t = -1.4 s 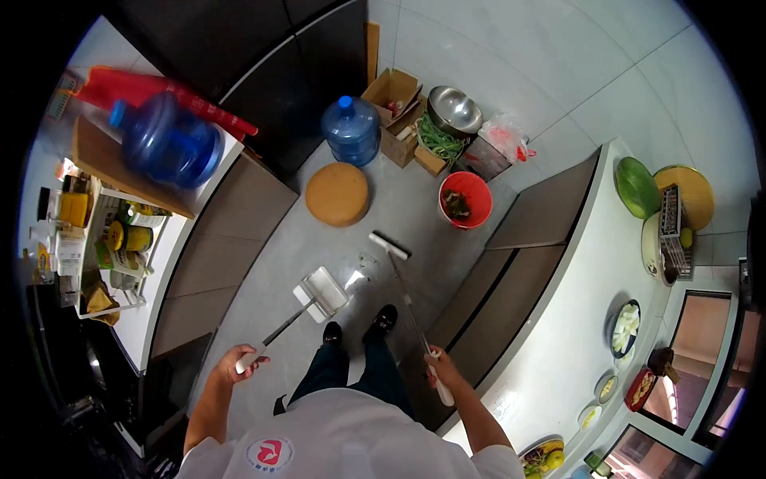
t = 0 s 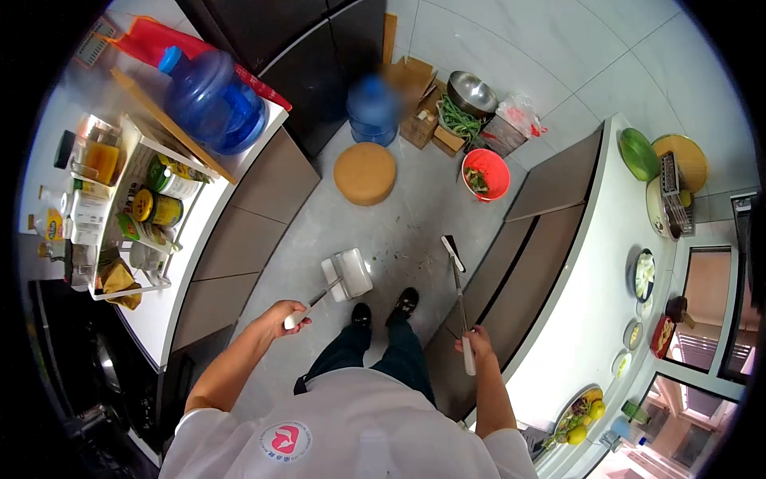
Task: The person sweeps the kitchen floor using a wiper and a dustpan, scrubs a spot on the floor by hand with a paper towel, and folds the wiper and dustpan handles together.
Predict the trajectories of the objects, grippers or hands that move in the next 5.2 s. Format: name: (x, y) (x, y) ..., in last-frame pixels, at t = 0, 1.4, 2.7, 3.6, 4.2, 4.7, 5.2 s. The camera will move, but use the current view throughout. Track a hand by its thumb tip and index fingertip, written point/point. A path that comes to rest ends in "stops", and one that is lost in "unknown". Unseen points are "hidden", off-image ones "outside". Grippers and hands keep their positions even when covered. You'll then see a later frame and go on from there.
long-handled floor wiper: (460, 295) (427, 278) (438, 285) (428, 313) (422, 269) (440, 263) (409, 315)
white long-handled dustpan: (341, 278) (352, 270) (352, 270) (354, 268) (361, 269) (356, 267) (345, 269)
left hand: (304, 307)/(306, 310) (320, 296)/(322, 300) (317, 296)/(320, 301) (316, 299)/(320, 304) (317, 300)/(321, 304) (314, 298)/(316, 302) (305, 298)/(310, 305)
right hand: (466, 332)/(473, 326) (439, 321)/(438, 307) (458, 335)/(457, 319) (455, 362)/(451, 347) (445, 310)/(441, 299) (455, 313)/(455, 298) (447, 350)/(440, 335)

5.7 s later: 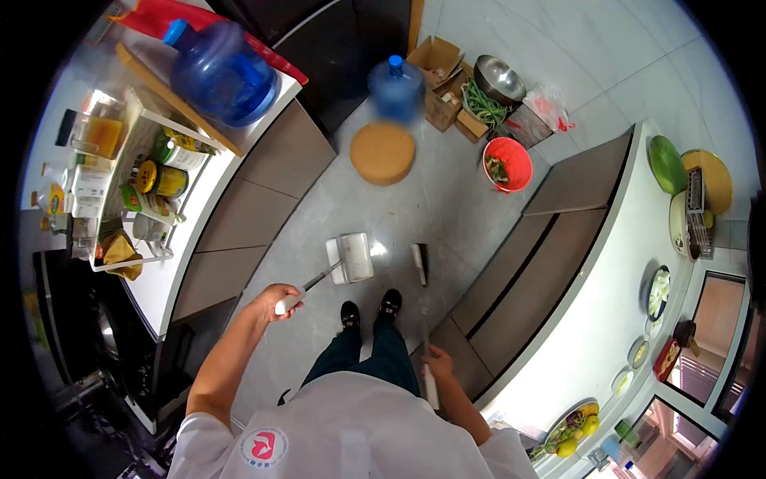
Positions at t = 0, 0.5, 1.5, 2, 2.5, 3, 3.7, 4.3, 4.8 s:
long-handled floor wiper: (424, 308) (407, 313) (395, 355) (338, 334) (435, 283) (372, 303) (465, 304) (479, 310) (540, 253)
white long-handled dustpan: (345, 261) (336, 274) (294, 292) (291, 295) (303, 279) (332, 260) (403, 251) (572, 171) (561, 168)
left hand: (297, 292)/(299, 295) (287, 297)/(290, 302) (261, 303)/(264, 306) (273, 310)/(274, 311) (268, 293)/(271, 297) (287, 288)/(288, 292) (285, 337)/(277, 325) (411, 287)/(425, 291) (443, 263)/(464, 276)
right hand: (422, 357)/(430, 345) (412, 371)/(419, 357) (385, 393)/(398, 382) (347, 380)/(355, 368) (426, 320)/(434, 310) (395, 348)/(395, 331) (452, 352)/(462, 339) (473, 349)/(472, 347) (521, 309)/(520, 304)

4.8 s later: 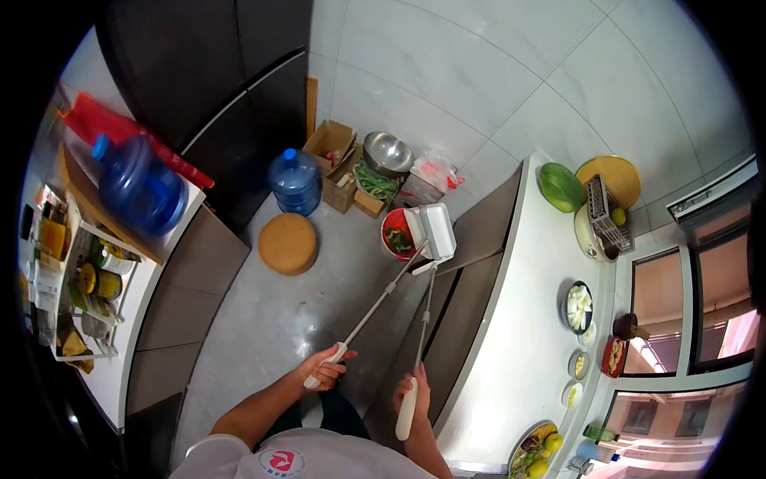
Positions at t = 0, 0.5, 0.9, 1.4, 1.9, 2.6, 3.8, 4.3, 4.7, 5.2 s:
long-handled floor wiper: (426, 317) (426, 301) (429, 299) (432, 303) (435, 297) (431, 318) (236, 428) (195, 449) (188, 448) (165, 470)
white long-handled dustpan: (429, 237) (407, 222) (406, 215) (406, 214) (404, 215) (388, 243) (170, 441) (164, 462) (156, 473) (152, 467)
left hand: (336, 346)/(355, 354) (334, 346)/(353, 351) (327, 342)/(346, 347) (325, 345)/(344, 351) (331, 343)/(350, 348) (311, 375)/(325, 386) outside outside outside outside/(169, 478)
right hand: (418, 371)/(419, 365) (423, 358)/(426, 349) (425, 357)/(430, 347) (427, 355)/(430, 346) (435, 356)/(438, 346) (435, 374)/(438, 364) (255, 435)/(260, 430) (202, 453)/(206, 446) (190, 452)/(192, 447) (161, 472)/(167, 470)

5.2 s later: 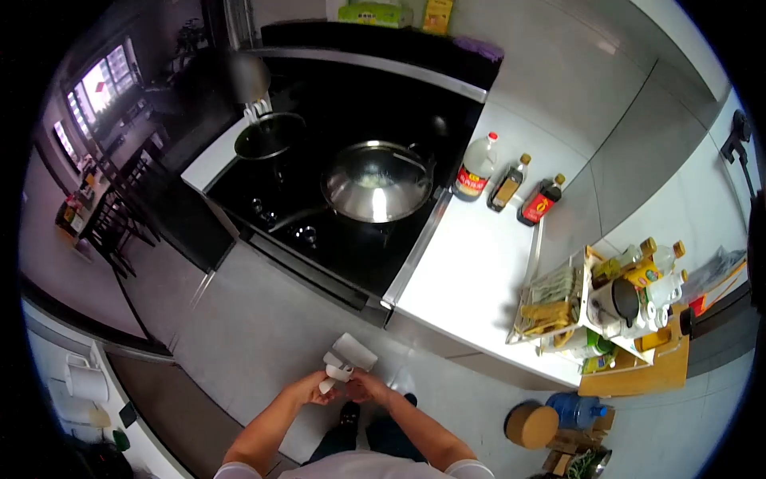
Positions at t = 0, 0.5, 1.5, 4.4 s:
long-handled floor wiper: (354, 381) (389, 376) (412, 360) (405, 362)
left hand: (333, 371)/(340, 383) (351, 358)/(351, 365) (325, 349)/(334, 360) (221, 283)/(227, 287)
right hand: (351, 376)/(347, 376) (384, 357)/(392, 356) (437, 351)/(443, 343) (293, 169)/(299, 157)

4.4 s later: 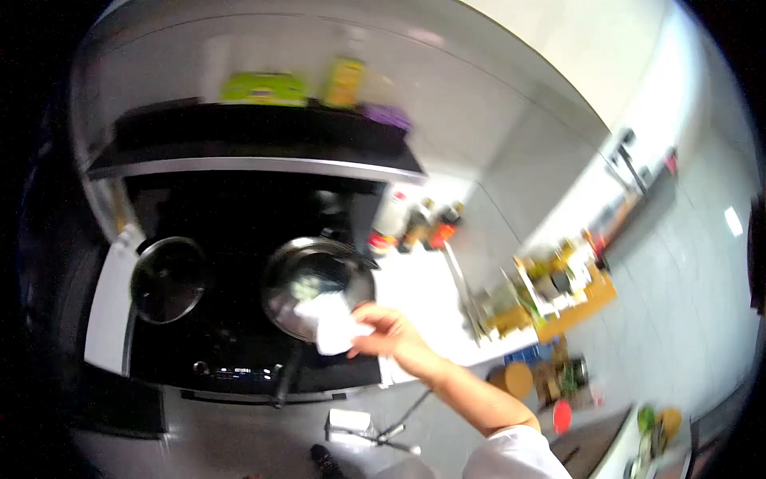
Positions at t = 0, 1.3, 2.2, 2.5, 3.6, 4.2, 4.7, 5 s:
white paper towel: (335, 326) (544, 469) (516, 444) (506, 441) (488, 412) (496, 423) (476, 416) (471, 414)
left hand: (254, 475)/(260, 473) (538, 472)/(534, 473) (480, 418)/(475, 413) (465, 413)/(464, 403) (454, 406)/(462, 402) stops
right hand: (362, 370)/(353, 353) (554, 472)/(548, 469) (517, 446)/(517, 446) (506, 443)/(506, 443) (489, 415)/(489, 415) (494, 424)/(495, 424) (477, 418)/(480, 414) (471, 415)/(472, 413)

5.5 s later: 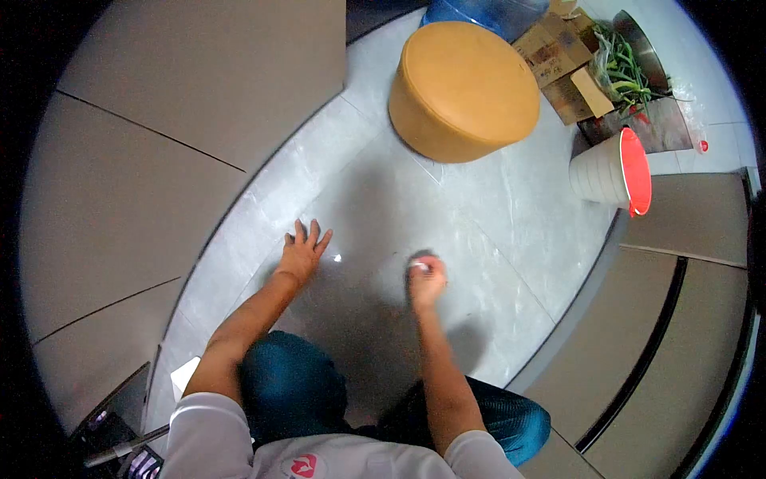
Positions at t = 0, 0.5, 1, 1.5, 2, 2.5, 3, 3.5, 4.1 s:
white paper towel: (419, 266) (416, 287) (472, 315) (380, 254) (431, 351) (428, 308) (478, 317) (436, 252) (428, 167)
right hand: (420, 268)/(423, 264) (424, 286)/(428, 280) (470, 315)/(474, 316) (385, 260)/(388, 251) (423, 345)/(426, 349) (427, 311)/(432, 312) (477, 319)/(481, 318) (436, 252)/(441, 246) (430, 170)/(437, 155)

